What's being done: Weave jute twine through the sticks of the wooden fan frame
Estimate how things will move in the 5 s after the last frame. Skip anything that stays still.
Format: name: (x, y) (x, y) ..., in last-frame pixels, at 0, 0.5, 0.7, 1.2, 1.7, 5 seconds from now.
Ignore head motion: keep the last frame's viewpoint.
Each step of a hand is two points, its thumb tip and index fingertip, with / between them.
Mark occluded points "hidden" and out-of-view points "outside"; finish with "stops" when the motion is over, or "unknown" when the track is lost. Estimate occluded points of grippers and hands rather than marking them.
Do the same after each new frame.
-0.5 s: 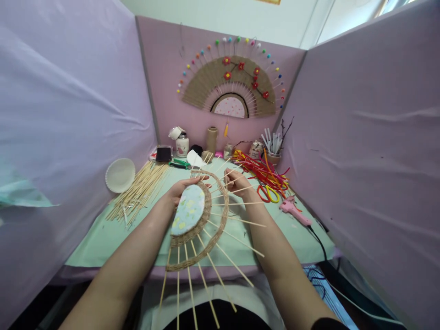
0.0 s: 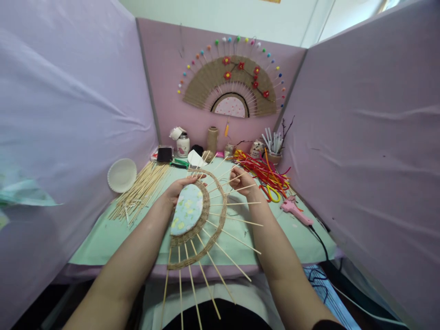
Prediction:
wooden stick fan frame with floral half-circle center: (195, 212) (196, 213) (197, 214) (204, 213) (208, 212) (212, 214)
left hand: (197, 179)/(204, 176) (201, 182)/(208, 180) (201, 181)/(208, 179) (205, 183)/(210, 179) (203, 160)/(218, 170) (209, 174)/(217, 171)
right hand: (230, 164)/(235, 172) (242, 161)/(244, 168) (234, 166)/(239, 172) (214, 169)/(218, 175) (219, 164)/(221, 170) (225, 149)/(223, 149)

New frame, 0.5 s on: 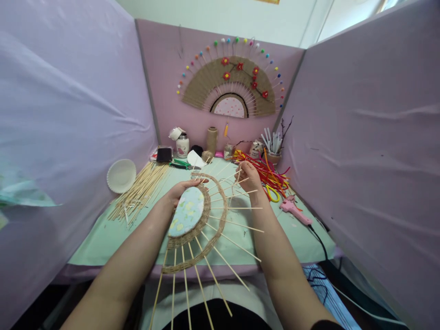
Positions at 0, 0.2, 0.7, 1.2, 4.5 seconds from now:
wooden stick fan frame with floral half-circle center: (196, 214) (196, 214) (204, 214) (207, 212) (212, 214)
left hand: (200, 182)/(207, 180) (201, 181)/(208, 179) (204, 183)/(209, 179) (202, 161)/(217, 170) (209, 174)/(217, 171)
right hand: (242, 161)/(244, 168) (233, 166)/(238, 172) (214, 169)/(217, 175) (219, 164)/(221, 170) (224, 150)/(222, 149)

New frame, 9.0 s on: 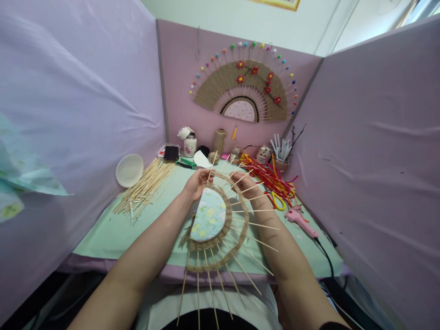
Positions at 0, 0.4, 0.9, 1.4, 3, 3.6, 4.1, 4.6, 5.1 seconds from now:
wooden stick fan frame with floral half-circle center: (217, 219) (216, 219) (215, 218) (214, 218) (207, 219) (205, 220) (205, 220) (206, 221) (202, 218)
left hand: (210, 169)/(213, 170) (213, 169)/(211, 175) (211, 167)/(211, 174) (219, 172)/(217, 175) (205, 168)/(208, 170) (207, 173)/(209, 171) (207, 176)/(210, 171) (209, 177)/(212, 173) (203, 173)/(206, 169)
right hand: (230, 175)/(234, 179) (229, 175)/(235, 180) (230, 174)/(236, 179) (233, 172)/(234, 173) (228, 191)/(229, 193) (231, 187)/(234, 188) (242, 170)/(243, 175) (239, 164)/(239, 164) (236, 183)/(240, 183)

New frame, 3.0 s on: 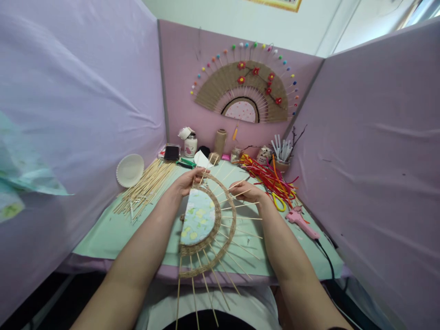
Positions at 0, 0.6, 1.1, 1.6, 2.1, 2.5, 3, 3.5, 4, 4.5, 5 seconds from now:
wooden stick fan frame with floral half-circle center: (207, 219) (205, 221) (206, 221) (206, 222) (202, 218) (201, 220) (198, 220) (199, 220) (196, 221) (199, 202) (200, 196)
left hand: (205, 168)/(209, 170) (207, 173)/(209, 172) (208, 176)/(211, 172) (210, 177)/(212, 173) (204, 173)/(206, 169) (189, 166)/(204, 166) (187, 166)/(202, 166) (192, 168)/(201, 168) (189, 177)/(199, 167) (193, 179)/(197, 165) (193, 175)/(193, 159)
right hand: (229, 191)/(229, 193) (232, 188)/(234, 189) (243, 171)/(243, 176) (240, 165)/(239, 165) (237, 183)/(240, 184) (230, 198)/(229, 198) (239, 191)/(237, 190) (256, 174)/(256, 180) (230, 207)/(233, 208) (232, 194)/(235, 196) (241, 179)/(241, 182)

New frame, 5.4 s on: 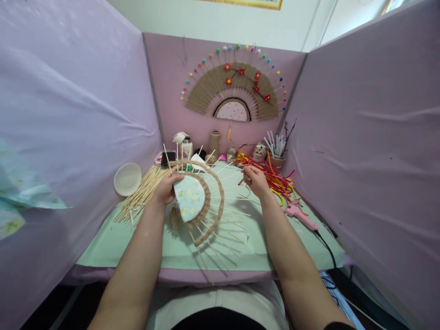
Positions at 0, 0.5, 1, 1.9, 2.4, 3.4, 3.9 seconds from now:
wooden stick fan frame with floral half-circle center: (196, 196) (195, 186) (195, 184) (194, 185) (192, 178) (200, 172) (190, 170)
left hand: (186, 177)/(185, 163) (181, 172)/(179, 159) (180, 170)/(176, 158) (180, 171)/(175, 161) (176, 169)/(169, 162) (195, 176)/(195, 169) (187, 172)/(188, 168)
right hand: (245, 166)/(244, 172) (240, 166)/(232, 179) (230, 176)/(227, 176) (247, 163)/(247, 171) (224, 183)/(226, 183) (215, 188)/(220, 165) (231, 176)/(229, 171)

